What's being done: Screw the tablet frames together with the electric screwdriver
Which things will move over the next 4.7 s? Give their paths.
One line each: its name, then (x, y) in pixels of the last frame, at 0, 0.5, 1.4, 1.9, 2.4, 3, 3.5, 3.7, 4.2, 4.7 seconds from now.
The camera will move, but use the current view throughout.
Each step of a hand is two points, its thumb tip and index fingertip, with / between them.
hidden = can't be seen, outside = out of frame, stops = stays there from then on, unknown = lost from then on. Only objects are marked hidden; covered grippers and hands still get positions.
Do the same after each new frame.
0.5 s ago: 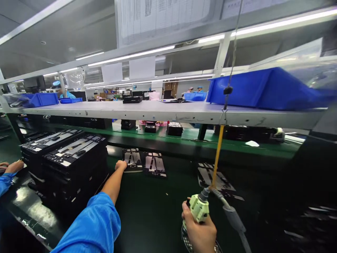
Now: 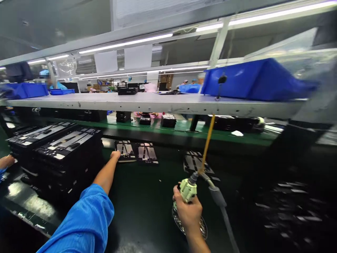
pale green electric screwdriver: (187, 190) (186, 188) (189, 190) (188, 190) (189, 191) (190, 193) (193, 194) (193, 195) (194, 195) (183, 197)
black and silver tablet frame: (125, 151) (131, 163) (149, 204) (148, 203) (148, 203) (148, 203) (151, 192) stops
right hand: (174, 186)/(178, 184) (176, 187)/(177, 186) (175, 187)/(178, 188) (175, 187)/(178, 187) (175, 188)/(178, 188) (175, 189)/(179, 186) (177, 190)/(180, 187) (177, 190)/(181, 188) (178, 190)/(183, 188) (168, 192)/(171, 188)

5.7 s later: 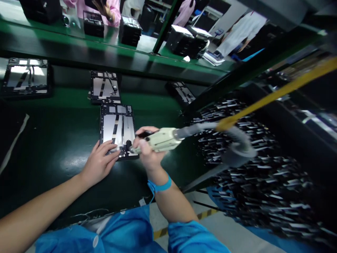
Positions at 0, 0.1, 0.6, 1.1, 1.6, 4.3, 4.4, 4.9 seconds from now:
pale green electric screwdriver: (161, 140) (172, 131) (165, 128) (163, 128) (169, 134) (150, 130) (155, 129) (161, 124)
black and silver tablet frame: (118, 131) (118, 130) (122, 130) (126, 130) (103, 132) (149, 98) stops
black and silver tablet frame: (105, 86) (105, 86) (105, 86) (105, 86) (105, 86) hidden (97, 94) (139, 171)
right hand: (138, 137)/(141, 131) (151, 129)/(153, 125) (148, 126)/(151, 124) (146, 127)/(148, 125) (148, 131)/(152, 126) (138, 137)/(143, 137) (144, 132)/(146, 131) (151, 125)/(152, 123)

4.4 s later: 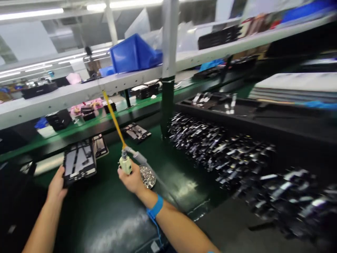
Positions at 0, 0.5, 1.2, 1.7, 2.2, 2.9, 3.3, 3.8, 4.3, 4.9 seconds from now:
pale green electric screwdriver: (125, 165) (130, 159) (129, 160) (128, 161) (128, 161) (135, 161) (134, 161) (137, 164) (136, 164) (122, 177)
black and silver tablet frame: (79, 162) (113, 199) (114, 194) (114, 195) (114, 195) (107, 178) (104, 177) (103, 178) stops
left hand: (66, 168)/(68, 163) (97, 208)/(97, 201) (119, 214)/(120, 211) (112, 226)/(119, 220) (116, 237)/(121, 231) (116, 204)/(118, 200) (115, 204)/(118, 200) (115, 205)/(119, 201) (115, 205)/(118, 201) (117, 203)/(120, 197)
right hand: (118, 171)/(120, 169) (123, 163)/(125, 162) (122, 165)/(123, 163) (121, 166)/(124, 165) (121, 166)/(122, 163) (124, 164)/(126, 161) (125, 165)/(127, 161) (127, 168)/(128, 165) (127, 168)/(129, 165) (111, 183)/(113, 176)

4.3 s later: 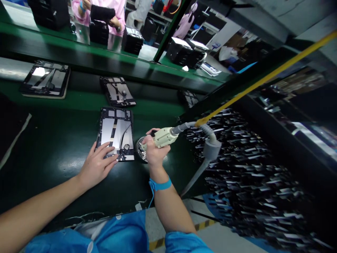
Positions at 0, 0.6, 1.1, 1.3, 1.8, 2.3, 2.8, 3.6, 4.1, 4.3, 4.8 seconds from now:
pale green electric screwdriver: (164, 137) (147, 146) (142, 148) (166, 143) (167, 134) (166, 134) (143, 147) (135, 149) (148, 150) (143, 145) (145, 142)
black and silver tablet frame: (116, 134) (114, 130) (114, 130) (117, 133) (117, 132) (117, 133) (112, 130) (114, 130) (125, 129) (130, 104) (105, 86)
black and silver tablet frame: (117, 91) (117, 91) (117, 91) (117, 91) (117, 91) (117, 91) (117, 91) (117, 91) (117, 91) (117, 91) (97, 84)
left hand: (114, 160)/(118, 157) (117, 159)/(121, 155) (116, 159)/(120, 156) (116, 159)/(120, 157) (116, 159)/(120, 157) (116, 159)/(120, 156) (118, 162)/(120, 152) (117, 161)/(121, 153) (113, 149)/(120, 142) (115, 119)/(118, 115) unknown
right hand: (148, 135)/(150, 133) (127, 145)/(132, 138) (123, 147)/(128, 141) (144, 139)/(146, 135) (151, 132)/(154, 130) (151, 132)/(154, 130) (124, 147)/(129, 137) (116, 149)/(120, 141) (131, 150)/(134, 144) (131, 147)/(132, 145) (136, 144)/(135, 140)

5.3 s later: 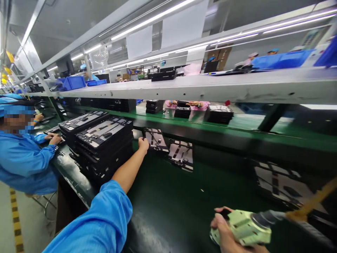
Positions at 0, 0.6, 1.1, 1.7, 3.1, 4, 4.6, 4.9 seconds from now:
pale green electric screwdriver: (246, 228) (259, 228) (253, 228) (250, 226) (271, 244) (231, 229) (226, 231) (287, 252)
black and silver tablet frame: (156, 140) (182, 216) (188, 225) (194, 228) (191, 199) (186, 193) (189, 193) (190, 195)
left hand: (150, 136)/(147, 135) (160, 199)/(159, 195) (176, 244)/(180, 246) outside (181, 232)/(187, 233) stops
right hand: (218, 213)/(222, 214) (231, 215)/(237, 212) (225, 215)/(230, 215) (223, 214)/(229, 215) (236, 224)/(241, 223) (201, 212)/(206, 207) (198, 215)/(205, 211) (246, 227)/(252, 226)

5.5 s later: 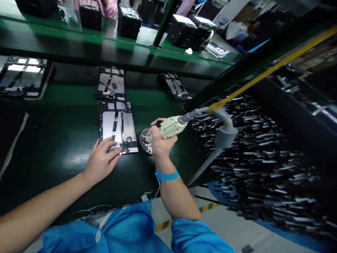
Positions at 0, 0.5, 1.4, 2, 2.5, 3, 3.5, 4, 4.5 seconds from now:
pale green electric screwdriver: (170, 127) (145, 138) (157, 134) (165, 132) (166, 131) (167, 125) (170, 121) (167, 124) (165, 124)
black and silver tablet frame: (117, 126) (116, 124) (117, 127) (124, 91) (113, 81) stops
black and silver tablet frame: (111, 82) (111, 82) (111, 82) (111, 82) (86, 80) (83, 85) (111, 156) (123, 159) (130, 158)
left hand: (118, 154)/(121, 150) (120, 156)/(122, 147) (115, 157)/(121, 151) (121, 107)/(123, 103) (70, 85)/(64, 83) (67, 82)/(63, 82) (89, 146)/(92, 136) (106, 185)/(102, 157) (122, 173)/(119, 164)
right hand: (154, 126)/(157, 123) (123, 141)/(127, 131) unknown

